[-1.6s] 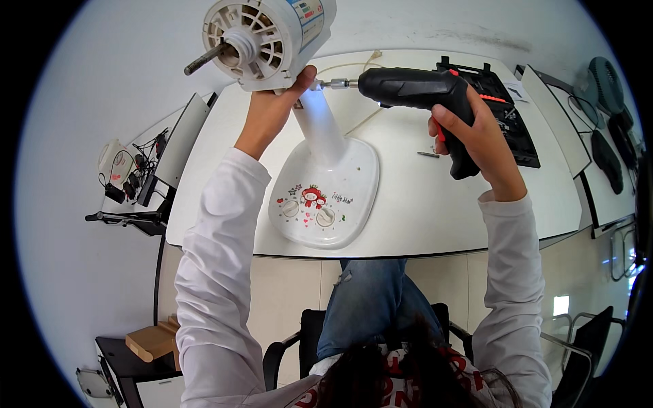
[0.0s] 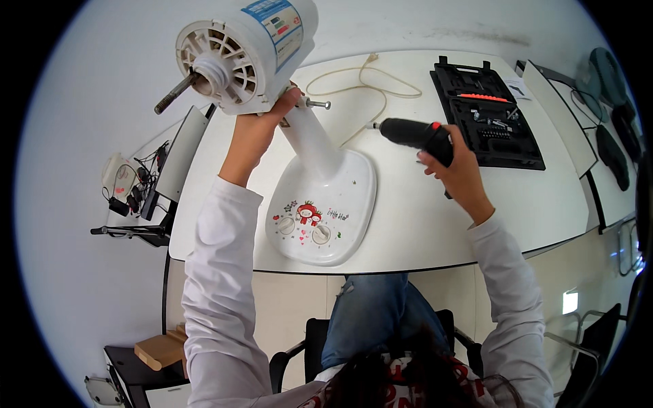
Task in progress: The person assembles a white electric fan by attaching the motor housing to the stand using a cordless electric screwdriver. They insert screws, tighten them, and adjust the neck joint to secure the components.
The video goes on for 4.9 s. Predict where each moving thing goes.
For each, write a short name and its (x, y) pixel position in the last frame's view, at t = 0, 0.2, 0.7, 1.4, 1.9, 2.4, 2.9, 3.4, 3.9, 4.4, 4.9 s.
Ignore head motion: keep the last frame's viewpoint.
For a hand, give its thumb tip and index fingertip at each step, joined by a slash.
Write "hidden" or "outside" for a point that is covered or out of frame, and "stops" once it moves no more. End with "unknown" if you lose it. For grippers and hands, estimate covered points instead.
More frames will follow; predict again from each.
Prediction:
white fan motor housing: (248, 53) (249, 56) (255, 52) (227, 79) (235, 66) (231, 66) (230, 71) (238, 61) (227, 65) (230, 65) (237, 65)
black cordless screwdriver: (423, 138) (411, 156) (401, 167) (408, 167) stops
bolt with white wing knob: (314, 103) (314, 103) (314, 103) (337, 95) (413, 125) (416, 126) (377, 123) hidden hidden hidden hidden
left hand: (297, 93)/(294, 88) (297, 95)/(294, 89) (301, 97)/(295, 88) (295, 104)/(289, 91) (282, 97)/(283, 94) (286, 97)/(282, 84) (293, 98)/(297, 90) (285, 91)/(297, 90) (251, 97)/(281, 92) (244, 113)/(285, 93) (235, 123)/(278, 95)
right hand: (420, 153)/(435, 136) (411, 173)/(423, 147) (401, 188)/(408, 150) (333, 78)/(325, 88) (423, 122)/(411, 120) (419, 111)/(413, 124) (381, 114)/(379, 126) (290, 149)/(300, 99) (288, 146)/(295, 101) (282, 153)/(305, 117) (301, 148)/(311, 131)

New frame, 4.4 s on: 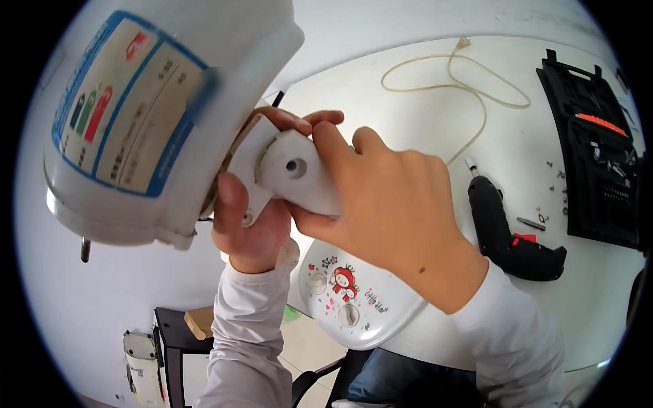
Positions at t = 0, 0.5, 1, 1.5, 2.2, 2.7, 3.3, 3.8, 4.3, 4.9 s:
white fan motor housing: (158, 112) (163, 111) (161, 123) (173, 115) (175, 128) (177, 131) (170, 133) (168, 150) (162, 158) (167, 149)
left hand: (195, 190)/(288, 121) (182, 209)/(278, 127) (176, 202)/(269, 121) (188, 188)/(269, 114) (178, 211)/(260, 106) (176, 213)/(262, 111) (244, 208)/(267, 115) (240, 208)/(263, 122) stops
right hand: (305, 208)/(342, 151) (338, 197)/(350, 176) (341, 190)/(349, 181) (322, 204)/(346, 187) (339, 204)/(348, 186) (351, 207)/(346, 187) (342, 202)/(344, 190) (339, 195)/(341, 183) (332, 193)/(339, 183) (333, 204)/(343, 185)

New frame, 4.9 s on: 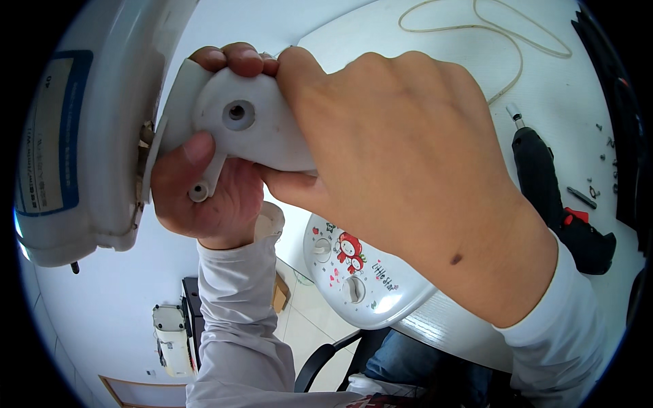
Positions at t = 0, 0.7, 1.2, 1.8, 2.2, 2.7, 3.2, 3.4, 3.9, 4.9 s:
white fan motor housing: (88, 122) (96, 127) (89, 128) (84, 129) (88, 156) (88, 139) (93, 174) (100, 129) (105, 116) (141, 99)
bolt with white wing knob: hidden hidden hidden (378, 26) (366, 32) (376, 40) (389, 52) (395, 58) (297, 98) (267, 103)
left hand: (182, 175)/(214, 60) (189, 173)/(222, 58) (200, 176)/(230, 61) (213, 164)/(241, 60) (218, 177)/(244, 69) (213, 168)/(239, 65) (227, 190)/(241, 86) (226, 150)/(246, 56) (221, 122)/(230, 46) (238, 123)/(244, 51)
right hand: (332, 157)/(341, 130) (342, 154)/(344, 137) (328, 151)/(351, 132) (392, 120)/(428, 55) (386, 133)/(426, 57) (325, 169)/(349, 97) (361, 172)/(367, 118) (397, 97)/(367, 85) (310, 144)/(308, 89) (261, 149)/(265, 54)

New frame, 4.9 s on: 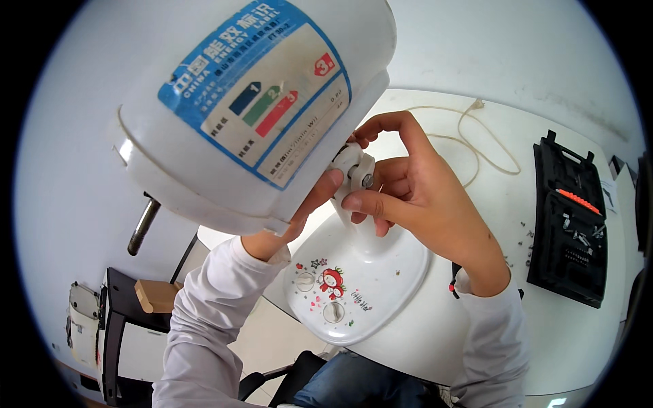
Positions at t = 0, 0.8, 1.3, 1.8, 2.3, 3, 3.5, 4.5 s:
white fan motor housing: (255, 107) (262, 107) (269, 105) (267, 108) (267, 108) (263, 106) (263, 107) (270, 105)
right hand: (354, 200)/(365, 146) (373, 174)/(360, 146) (361, 208)/(371, 151) (365, 191)/(376, 156) (374, 188)/(373, 163) (378, 189)/(378, 171) (375, 188)/(379, 178) (376, 181)/(375, 165)

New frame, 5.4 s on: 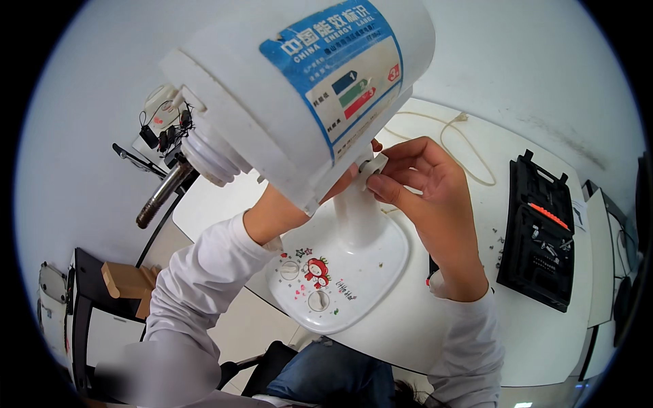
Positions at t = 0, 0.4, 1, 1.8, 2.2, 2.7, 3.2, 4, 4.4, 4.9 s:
white fan motor housing: (301, 94) (304, 95) (322, 93) (313, 87) (351, 91) (404, 60) (396, 45) (433, 136) (441, 82) (421, 68)
bolt with white wing knob: (372, 169) (371, 172) (373, 171) (381, 156) hidden hidden hidden hidden hidden hidden
left hand: (357, 170)/(366, 134) (364, 171)/(366, 136) (363, 159)/(376, 142) (354, 160)/(364, 151) (375, 169)/(380, 154) (359, 185)/(395, 149) (374, 177)/(392, 134) (359, 194)/(368, 136) (387, 189)/(380, 135) (386, 169)/(384, 134)
right hand: (374, 180)/(383, 160) (373, 174)/(376, 183) (382, 166)/(367, 213) (375, 199)/(380, 196) (394, 179)/(395, 177) (410, 156)/(401, 158) (420, 154)/(411, 157) (444, 187)/(435, 187) (494, 191)/(492, 180) (416, 177)/(401, 170)

